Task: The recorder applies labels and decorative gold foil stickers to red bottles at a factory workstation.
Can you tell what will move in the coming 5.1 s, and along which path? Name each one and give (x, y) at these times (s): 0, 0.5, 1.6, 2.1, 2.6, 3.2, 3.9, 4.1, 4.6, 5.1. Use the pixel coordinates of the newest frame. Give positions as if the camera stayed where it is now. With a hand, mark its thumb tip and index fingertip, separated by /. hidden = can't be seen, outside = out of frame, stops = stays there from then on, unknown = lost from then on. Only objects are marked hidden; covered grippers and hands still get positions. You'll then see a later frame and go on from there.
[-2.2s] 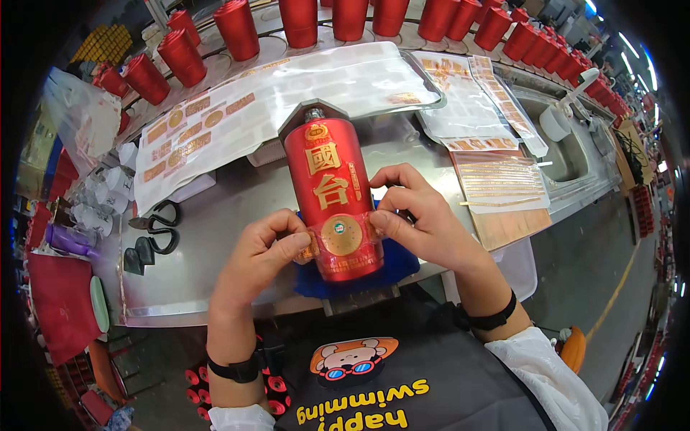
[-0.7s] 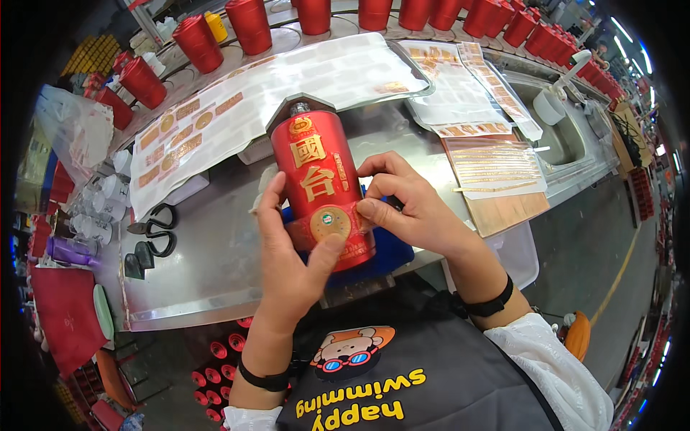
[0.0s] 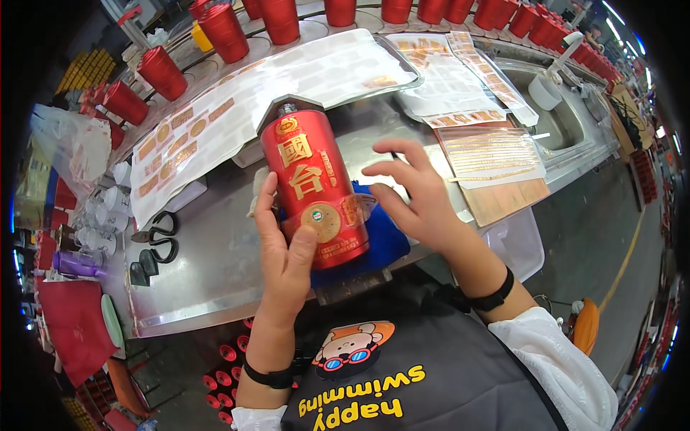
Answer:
gold foil label strip with round medallion: (321, 222) (320, 222) (326, 220) (329, 218) (330, 219) (330, 214) (337, 214) (333, 216) (324, 216) (318, 220)
green plastic scraper: hidden hidden hidden hidden hidden (344, 251) (341, 265) (347, 281) (367, 236) (397, 222)
left hand: (317, 225)/(274, 176) (308, 225)/(273, 177) (302, 244)/(280, 189) (307, 248)/(279, 190) (317, 245)/(280, 189) (343, 264)/(281, 198) (338, 258)/(285, 199) (332, 256)/(282, 201) (325, 267)/(294, 233) (348, 267)/(369, 252)
right hand: (371, 203)/(367, 185) (373, 254)/(356, 240) (373, 250)/(351, 236) (370, 247)/(350, 238) unknown

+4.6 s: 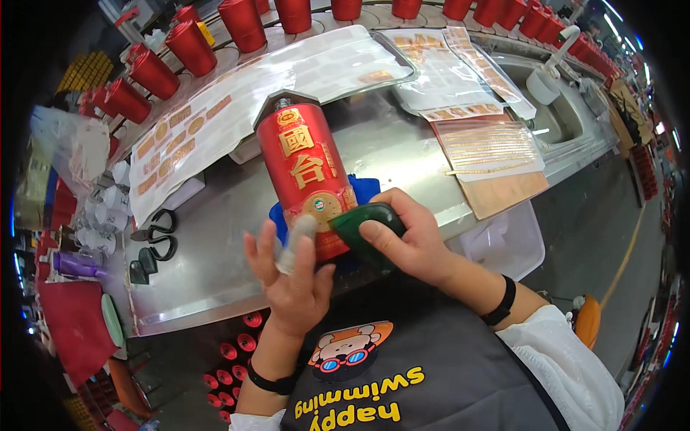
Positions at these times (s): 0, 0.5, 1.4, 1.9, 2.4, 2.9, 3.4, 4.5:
green plastic scraper: (364, 230) (394, 215) (329, 143) (377, 207) (376, 209) (351, 255) (391, 229) (391, 202)
left hand: (324, 262)/(292, 227) (346, 261)/(367, 246) (318, 265)/(275, 236) (324, 256)/(275, 207) (298, 212)/(281, 177) (343, 254)/(277, 200) (341, 256)/(277, 202) (308, 236)/(282, 188)
right hand: (364, 230)/(367, 215) (395, 204)/(395, 199) (325, 175)/(325, 156) (370, 200)/(370, 187) (372, 203)/(370, 190) (383, 263)/(363, 256) (388, 237)/(382, 221) (386, 191)/(383, 173)

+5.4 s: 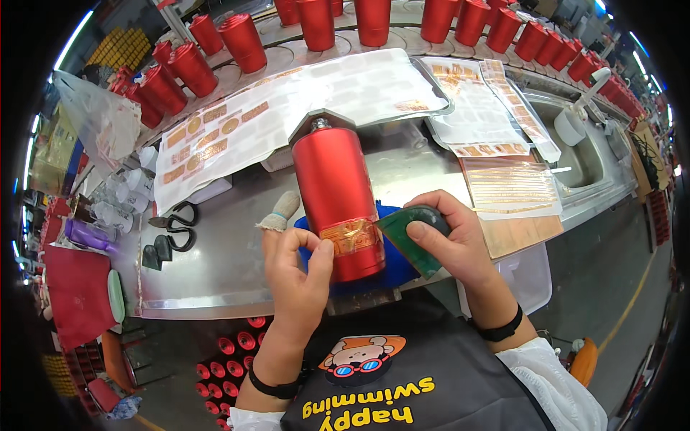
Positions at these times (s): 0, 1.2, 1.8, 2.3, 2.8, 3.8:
gold foil label strip with round medallion: (349, 235) (335, 239) (338, 237) (338, 237) (341, 238) (349, 236)
green plastic scraper: (412, 235) hidden hidden hidden hidden (401, 194)
left hand: (327, 242)/(317, 249) (312, 251)/(307, 254) (314, 250)/(307, 254) (319, 239)/(298, 205) (326, 234)/(307, 194) (345, 232)/(310, 187)
right hand: (411, 229)/(407, 213) (349, 232)/(372, 173) (348, 236)/(373, 174) (348, 232)/(372, 174) (372, 219)/(372, 176) (398, 189)/(391, 160)

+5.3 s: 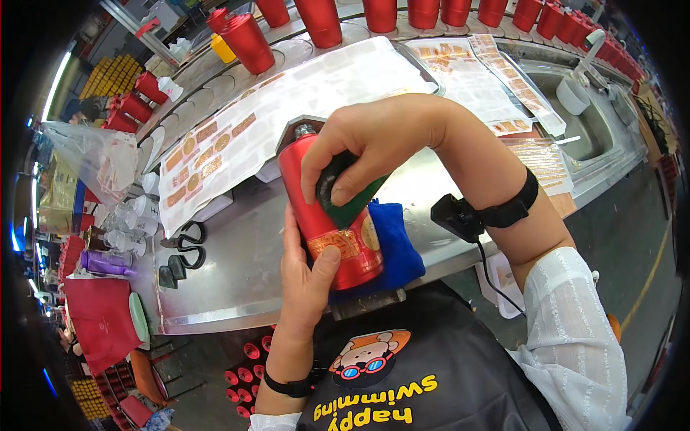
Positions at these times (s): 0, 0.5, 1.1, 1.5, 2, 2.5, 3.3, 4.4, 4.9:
red bottle with gold characters: (326, 209) (326, 208) (331, 209) (333, 207) (344, 207) (327, 203) stops
green plastic scraper: (349, 195) (362, 176) (366, 193) (328, 205) (404, 196) hidden hidden hidden hidden
left hand: (335, 244)/(300, 196) (336, 244)/(300, 196) (353, 291)/(297, 216) (328, 263)/(296, 212) (332, 252)/(322, 247) (313, 243)/(304, 245) (307, 256)/(299, 260) (308, 253)/(300, 257) (311, 253)/(307, 258)
right hand: (342, 203)/(314, 199) (362, 188)/(337, 172) (342, 197)/(328, 179) (307, 207)/(295, 194) (402, 189)/(388, 169) (383, 214)/(378, 181) (360, 224)/(366, 182) (352, 230)/(365, 180) (358, 227)/(369, 180)

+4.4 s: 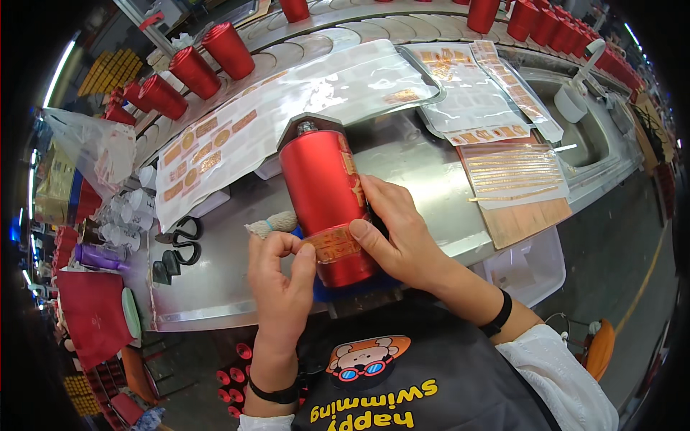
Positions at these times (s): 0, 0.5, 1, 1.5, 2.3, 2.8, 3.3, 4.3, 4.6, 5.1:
gold foil label strip with round medallion: (335, 244) (337, 243) (337, 243) (338, 241) (342, 240) (343, 239) (353, 228) (339, 236) stops
left hand: (307, 250)/(299, 254) (310, 250)/(305, 255) (306, 247)/(304, 252) (309, 246)/(307, 252) (308, 255)/(303, 244) (304, 254)/(294, 225) (368, 276)/(322, 231) (357, 298)/(355, 285) (349, 296)/(342, 278) (337, 256)/(294, 211)

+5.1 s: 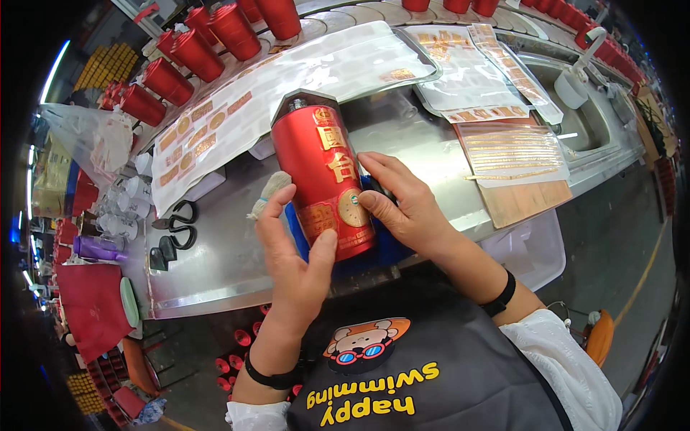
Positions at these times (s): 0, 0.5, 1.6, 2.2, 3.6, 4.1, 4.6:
green plastic scraper: (386, 194) (408, 178) (342, 225) (375, 170) (382, 200) (394, 198) (395, 198)
left hand: (331, 232)/(288, 187) (337, 257)/(315, 217) (365, 249)/(296, 191) (364, 246)/(296, 194) (356, 244)/(303, 199) (344, 254)/(298, 217) (354, 249)/(301, 203)
right hand: (360, 199)/(363, 159) (398, 187)/(393, 156) (372, 259)/(347, 250) (370, 164)/(372, 151) (381, 190)/(381, 186) (396, 188)/(394, 183) (400, 187)/(396, 180)

